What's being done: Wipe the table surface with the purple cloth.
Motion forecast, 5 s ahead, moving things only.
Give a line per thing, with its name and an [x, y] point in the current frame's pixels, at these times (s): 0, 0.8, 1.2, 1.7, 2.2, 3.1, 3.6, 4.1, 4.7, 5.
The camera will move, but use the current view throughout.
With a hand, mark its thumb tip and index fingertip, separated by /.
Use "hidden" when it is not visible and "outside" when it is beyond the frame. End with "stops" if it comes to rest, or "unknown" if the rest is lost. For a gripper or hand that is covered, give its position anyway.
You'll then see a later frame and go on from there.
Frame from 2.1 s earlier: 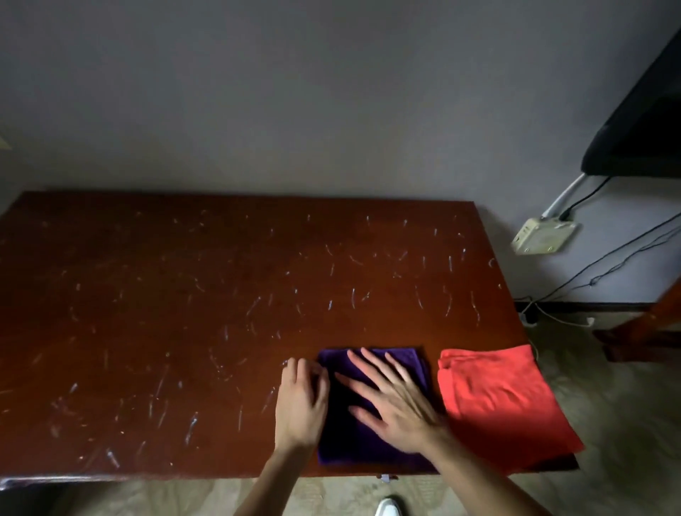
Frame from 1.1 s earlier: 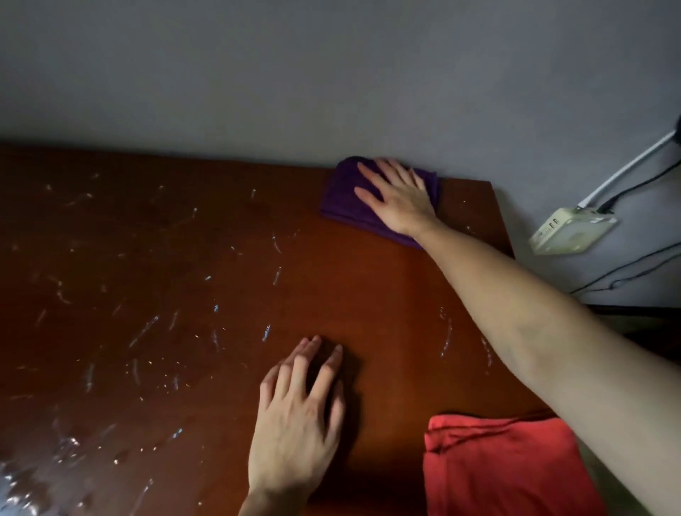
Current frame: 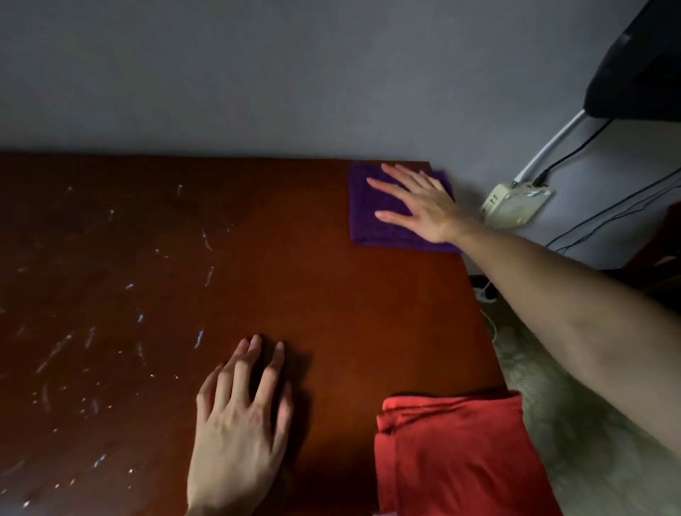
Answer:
purple cloth: [402, 206] [248, 420] outside [170, 316] [175, 201] outside outside [27, 209] outside outside
left hand: [286, 394]/[275, 348] outside outside outside outside outside outside outside outside outside
right hand: [378, 214]/[371, 181] [193, 428]/[229, 342] outside [150, 330]/[134, 281] [141, 201]/[160, 165] outside outside [0, 214]/[14, 178] outside outside

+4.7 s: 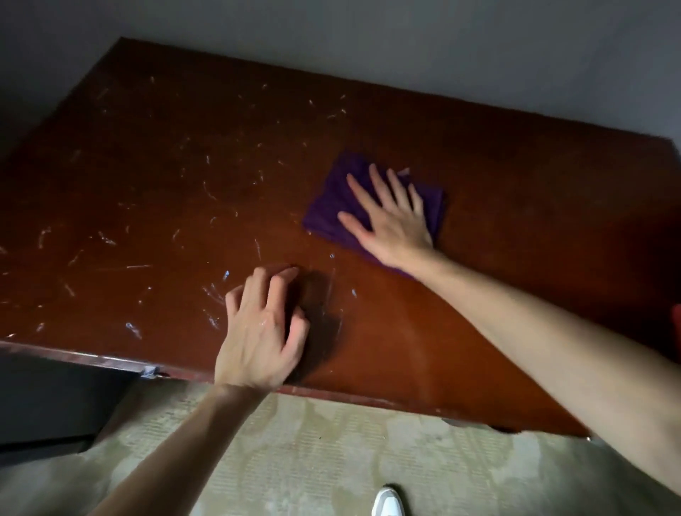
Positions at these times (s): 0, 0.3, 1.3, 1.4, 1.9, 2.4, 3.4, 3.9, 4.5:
purple cloth: [376, 212] [351, 314] [337, 195] [336, 167] [341, 108] [299, 207] [231, 215] [250, 106] [239, 139]
left hand: [298, 309]/[296, 276] [296, 306]/[285, 284] [193, 297]/[213, 271] [194, 298]/[214, 271] [188, 296]/[212, 267] [164, 300]/[170, 281] [76, 276]/[96, 250] [79, 276]/[107, 252] [74, 274]/[102, 254]
right hand: [343, 217]/[351, 180] [310, 321]/[322, 263] [317, 213]/[298, 179] [315, 180]/[299, 150] [311, 100]/[323, 80] [266, 199]/[286, 163] [205, 230]/[192, 192] [221, 100]/[231, 76] [203, 135]/[231, 110]

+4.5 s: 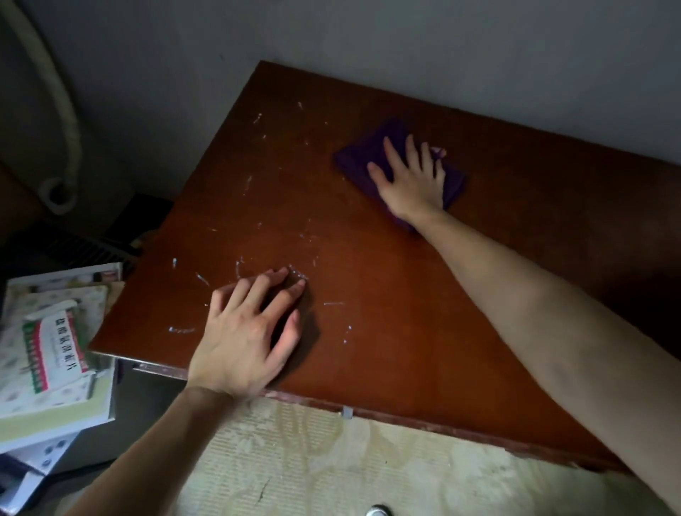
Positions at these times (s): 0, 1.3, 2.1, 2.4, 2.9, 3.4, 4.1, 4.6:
purple cloth: [399, 172] [333, 200] [335, 105] [304, 173] [250, 321] [269, 160] [272, 107] [186, 304]
left hand: [295, 312]/[299, 288] [203, 280]/[217, 259] [199, 275]/[214, 257] [194, 277]/[195, 260] [172, 269]/[181, 252] [173, 271]/[179, 245] [175, 270]/[175, 235] [24, 277]/[51, 267]
right hand: [370, 168]/[388, 143] [312, 214]/[297, 178] [307, 97]/[327, 78] [273, 166]/[292, 136] [201, 325]/[215, 266] [240, 158]/[249, 129] [241, 105]/[258, 82] [137, 330]/[157, 270]

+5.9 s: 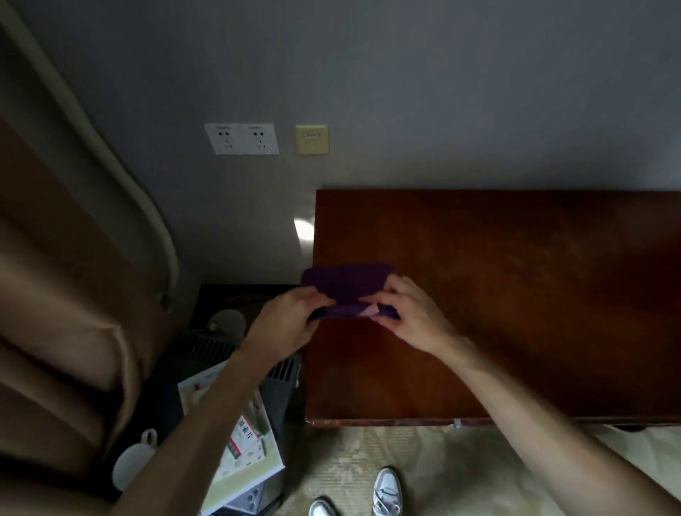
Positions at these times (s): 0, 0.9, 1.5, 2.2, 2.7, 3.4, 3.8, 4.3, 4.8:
purple cloth: [349, 290] [355, 388] [353, 237] [383, 242] [425, 380] [417, 239] [421, 214] [462, 312] [493, 348]
left hand: [318, 320]/[334, 300] [285, 361]/[285, 358] [350, 320]/[346, 304] [352, 321]/[348, 306] [351, 325]/[347, 307] [376, 331]/[374, 312] [376, 332]/[375, 311] [378, 333]/[373, 312] [422, 334]/[409, 317]
right hand: [373, 317]/[362, 299] [322, 406]/[314, 365] [330, 245]/[322, 225] [356, 239]/[360, 216] [390, 387]/[395, 344] [399, 250]/[387, 227] [397, 214]/[400, 194] [433, 305]/[441, 278] [469, 357]/[453, 323]

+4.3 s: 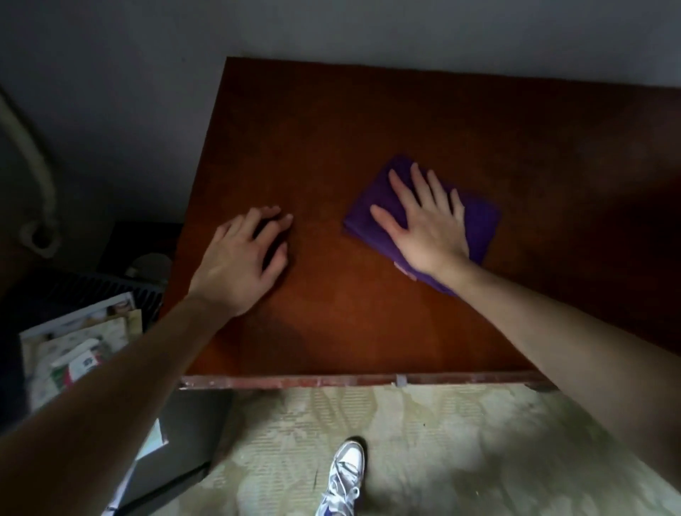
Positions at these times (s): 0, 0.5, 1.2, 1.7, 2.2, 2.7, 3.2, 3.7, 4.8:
purple cloth: [421, 223] [462, 272] [443, 108] [470, 135] [563, 325] [535, 195] [518, 106] [556, 174] [584, 131]
left hand: [285, 248]/[286, 221] [354, 249]/[340, 228] [368, 250]/[356, 224] [373, 247]/[362, 214] [374, 251]/[355, 221] [498, 237]/[480, 215] [502, 242]/[491, 220] [507, 244]/[495, 220] [582, 248]/[571, 228]
right hand: [376, 210]/[395, 174] [426, 287]/[407, 237] [420, 119]/[400, 93] [438, 121]/[444, 97] [514, 332]/[508, 275] [508, 208]/[484, 172] [491, 99]/[485, 78] [527, 158]/[531, 132] [560, 132]/[542, 107]

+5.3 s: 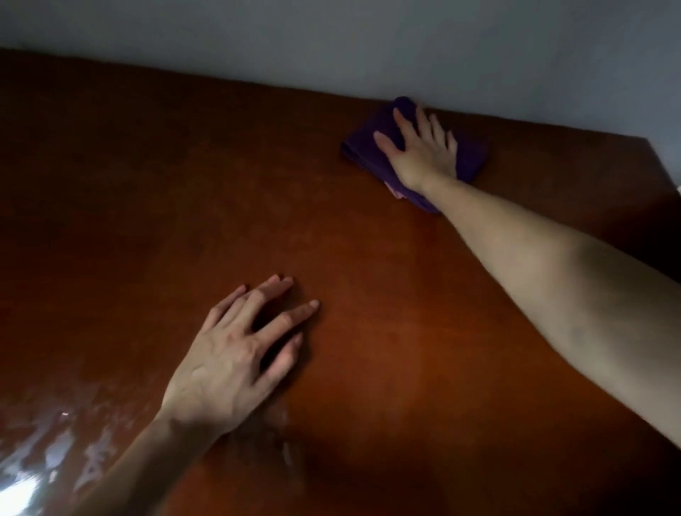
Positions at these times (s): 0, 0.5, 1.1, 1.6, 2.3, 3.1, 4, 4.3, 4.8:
purple cloth: [414, 153] [464, 427] [505, 268] [521, 153] [573, 392] [576, 218] outside outside [602, 156]
left hand: [297, 338]/[315, 299] [300, 347]/[312, 305] [452, 342]/[437, 305] [457, 344]/[442, 306] [462, 353]/[443, 311] [525, 310]/[517, 277] [535, 311]/[524, 276] [525, 308]/[500, 269] [518, 300]/[502, 263]
right hand: [376, 136]/[398, 112] [414, 417]/[430, 343] [470, 274]/[453, 232] [493, 139]/[492, 116] [533, 376]/[552, 313] [548, 223]/[532, 186] [654, 283]/[645, 234] [654, 279]/[636, 233] [573, 146]/[569, 121]

